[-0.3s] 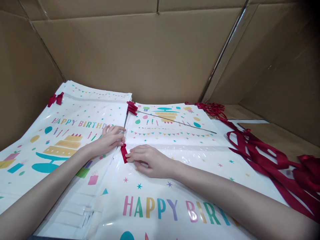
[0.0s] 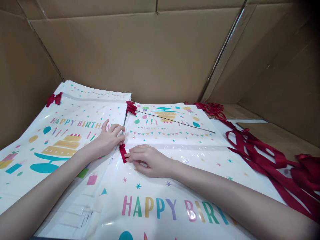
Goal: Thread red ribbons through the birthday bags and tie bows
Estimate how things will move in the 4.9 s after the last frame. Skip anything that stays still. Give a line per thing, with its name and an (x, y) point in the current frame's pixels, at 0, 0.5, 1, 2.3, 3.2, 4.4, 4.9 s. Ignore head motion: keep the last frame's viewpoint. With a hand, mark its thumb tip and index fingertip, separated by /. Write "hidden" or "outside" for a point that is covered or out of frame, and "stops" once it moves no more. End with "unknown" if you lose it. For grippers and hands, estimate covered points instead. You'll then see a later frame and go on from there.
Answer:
left hand: (118, 138)/(120, 143) (126, 149)/(131, 143) (127, 153)/(134, 142) stops
right hand: (135, 163)/(127, 165) (136, 163)/(127, 165) (136, 163)/(128, 162) (223, 146)/(218, 145) (247, 145)/(245, 146) (247, 146)/(259, 154) (247, 145)/(262, 146)

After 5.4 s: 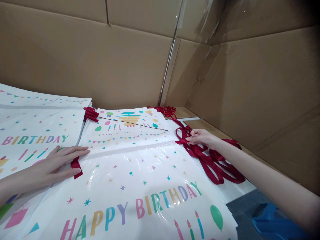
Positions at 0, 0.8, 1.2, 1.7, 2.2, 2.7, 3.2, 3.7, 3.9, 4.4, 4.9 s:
white Happy Birthday bag: (135, 201) (135, 201) (135, 201) (135, 201) (135, 201) (135, 201) (135, 201) (135, 201) (132, 198) (128, 189) (134, 192)

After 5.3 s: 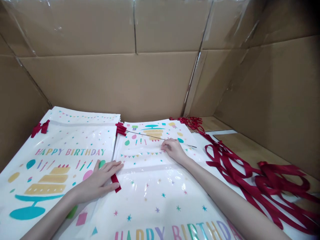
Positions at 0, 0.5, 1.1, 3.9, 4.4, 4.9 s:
white Happy Birthday bag: (165, 213) (168, 219) (175, 235) hidden hidden hidden
knotted red ribbon: (115, 182) (114, 182) (106, 202) hidden hidden outside
left hand: (118, 181)/(125, 164) (139, 154)/(140, 144) (131, 162)/(131, 166) unknown
right hand: (162, 147)/(162, 149) (163, 145)/(163, 147) (194, 154)/(196, 158) unknown

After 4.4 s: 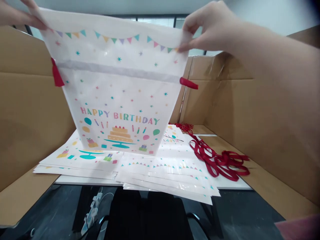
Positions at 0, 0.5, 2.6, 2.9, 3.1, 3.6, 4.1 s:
white Happy Birthday bag: (118, 100) (97, 127) (77, 113) (87, 133) (95, 138) (103, 140) (105, 140)
knotted red ribbon: (57, 74) (64, 100) (24, 76) (59, 95) (77, 109) (90, 117) (93, 115)
right hand: (180, 49)/(189, 42) (137, 94)/(139, 91) (132, 72)/(135, 68) (131, 94)/(132, 91) (131, 106)/(132, 104) (130, 116)/(130, 115) (131, 116)/(129, 114)

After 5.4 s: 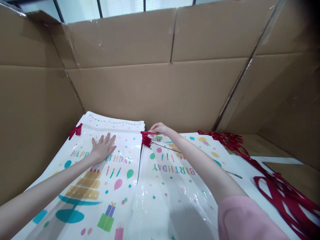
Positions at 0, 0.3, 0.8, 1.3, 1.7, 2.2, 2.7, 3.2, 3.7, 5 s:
knotted red ribbon: (146, 133) (146, 133) (146, 134) (147, 134) (147, 133) (78, 131) stops
long red ribbon: hidden hidden hidden hidden hidden hidden hidden (312, 202) (297, 182) (199, 214)
right hand: (148, 132)/(151, 131) (148, 132)/(151, 130) (149, 133)/(151, 131) (149, 133)/(151, 132) (151, 133)/(152, 131) (164, 146)/(166, 145) (288, 186)/(278, 184) outside outside outside/(211, 212)

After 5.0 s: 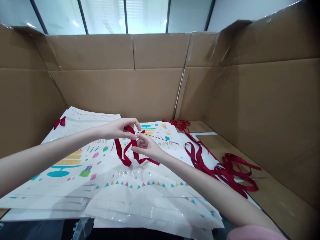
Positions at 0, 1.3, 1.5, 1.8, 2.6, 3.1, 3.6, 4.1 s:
long red ribbon: (131, 147) (156, 139) (166, 140) (172, 146) (168, 156) (181, 155) (179, 174) (174, 176)
thin metal threading rod: (156, 137) (156, 137) (156, 137) (156, 137) (156, 137) (156, 137) (154, 133) (132, 147)
left hand: (137, 137)/(139, 132) (126, 139)/(119, 142) (118, 139)/(112, 142) (113, 142)/(109, 144) (143, 153)/(145, 146) (157, 144)/(159, 140) (152, 136)/(152, 137) (127, 149)/(127, 150)
right hand: (131, 150)/(133, 142) (191, 139)/(198, 147) (219, 139)/(222, 148) (238, 147)/(240, 150) (163, 145)/(160, 145) (157, 143)/(157, 154) (177, 151)/(177, 162) (171, 152)/(169, 155)

